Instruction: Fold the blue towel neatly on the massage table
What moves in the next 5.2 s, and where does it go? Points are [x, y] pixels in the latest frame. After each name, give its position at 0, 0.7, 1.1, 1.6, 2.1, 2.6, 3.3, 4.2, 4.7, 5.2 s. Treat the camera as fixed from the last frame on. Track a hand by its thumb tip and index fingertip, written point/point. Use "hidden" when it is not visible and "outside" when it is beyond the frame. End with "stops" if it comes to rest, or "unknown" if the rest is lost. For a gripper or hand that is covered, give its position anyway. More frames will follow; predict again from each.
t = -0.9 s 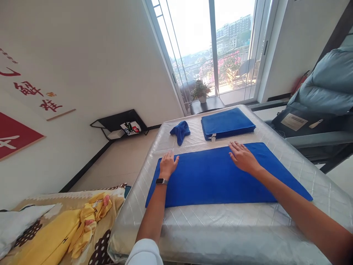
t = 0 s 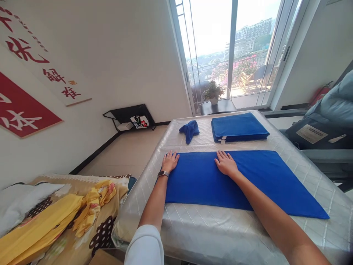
flat blue towel with white tag: [232, 179] [226, 179] [222, 179] [221, 178] [224, 178] stops
left hand: [179, 156]/[177, 151] [201, 158]/[198, 153] [177, 158]/[173, 154] [175, 157]/[172, 153] [219, 158]/[217, 153] [203, 158]/[199, 152] [173, 156]/[169, 153] [205, 172]/[200, 162] [164, 175]/[156, 169] [215, 192]/[212, 177]
right hand: [215, 160]/[217, 153] [220, 159]/[222, 152] [266, 155]/[272, 150] [269, 156]/[273, 149] [217, 162]/[216, 154] [242, 158]/[244, 151] [267, 158]/[273, 152] [228, 170]/[232, 161] [285, 172]/[292, 163] [224, 192]/[223, 178]

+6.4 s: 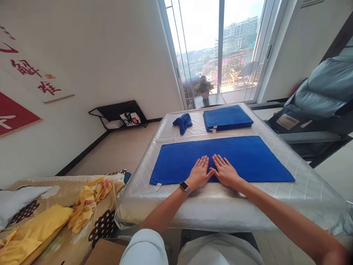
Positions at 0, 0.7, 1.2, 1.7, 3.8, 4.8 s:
flat blue towel with white tag: [215, 160] [215, 160] [214, 161] [214, 161] [211, 159] [191, 163]
left hand: [214, 170]/[208, 158] [165, 172]/[160, 164] [245, 188]/[246, 178] [294, 183]/[282, 178] [232, 157]/[230, 152] [161, 176]/[161, 178]
right hand: [212, 168]/[212, 158] [267, 166]/[265, 154] [258, 143]/[256, 138] [256, 135]/[259, 136] [235, 115]/[234, 118] [171, 143]/[170, 143]

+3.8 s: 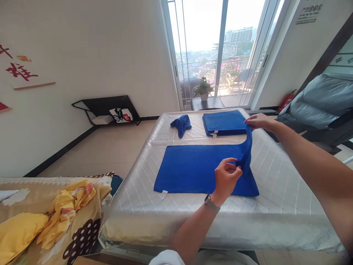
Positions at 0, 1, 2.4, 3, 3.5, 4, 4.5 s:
flat blue towel with white tag: [215, 167] [192, 170] [264, 198] [332, 192] [215, 170] [213, 170] [218, 171]
left hand: [242, 168]/[238, 163] [158, 185]/[158, 187] [171, 157]/[162, 150] [263, 214]/[258, 202] [185, 179]/[187, 178] [180, 190]/[180, 183] [170, 178]/[169, 174]
right hand: [240, 121]/[239, 124] [169, 147]/[168, 146] [328, 147]/[336, 139] outside [200, 149]/[194, 138] [252, 199]/[246, 196] [274, 194]/[268, 182]

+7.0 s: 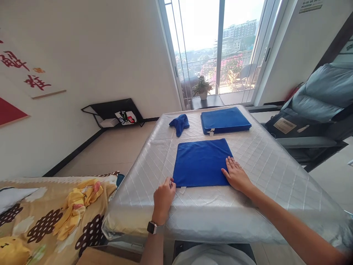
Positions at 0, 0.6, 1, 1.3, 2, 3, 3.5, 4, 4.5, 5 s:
left hand: [172, 182]/[173, 181] [227, 172]/[222, 160] [186, 173]/[177, 163] [186, 172]/[178, 163] [228, 155]/[222, 148] [185, 154]/[180, 149] [188, 149]/[182, 144] [221, 146]/[217, 141] [187, 146]/[181, 143] [187, 146]/[180, 143]
right hand: [222, 169]/[225, 159] [224, 170]/[226, 159] [223, 169]/[227, 159] [221, 158]/[225, 150] [222, 154]/[224, 146] [217, 145]/[220, 139] stops

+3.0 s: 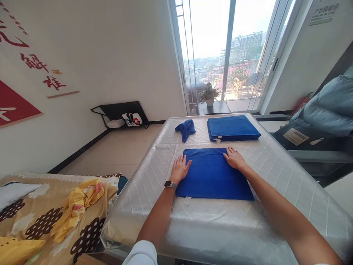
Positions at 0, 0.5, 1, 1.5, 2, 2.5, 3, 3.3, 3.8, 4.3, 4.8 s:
left hand: [191, 161]/[185, 156] [195, 156]/[188, 150] [229, 155]/[225, 149] [193, 153]/[186, 149] [193, 153]/[186, 149] [192, 153]/[185, 149] [236, 159]/[231, 151] [229, 156]/[226, 150] [196, 155]/[190, 150] [196, 155]/[190, 150] [196, 153]/[188, 148]

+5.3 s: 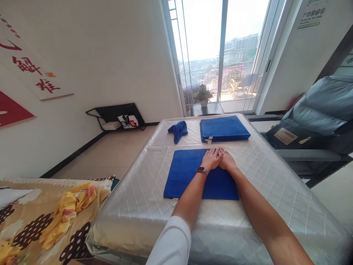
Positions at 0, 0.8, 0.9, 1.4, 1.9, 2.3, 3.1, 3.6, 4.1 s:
left hand: [222, 155]/[218, 149] [187, 155]/[181, 151] [185, 155]/[179, 150] [184, 155]/[179, 150] [183, 155]/[177, 150] [218, 169]/[215, 158] [185, 166]/[179, 159] [186, 166]/[179, 159] [229, 172]/[226, 162]
right hand: [217, 157]/[217, 149] [215, 155]/[218, 149] [215, 155]/[218, 149] [215, 155]/[218, 148] [216, 163]/[220, 156] [216, 164]/[218, 155] [216, 163]/[219, 155] [217, 171]/[220, 162] [220, 175]/[219, 163]

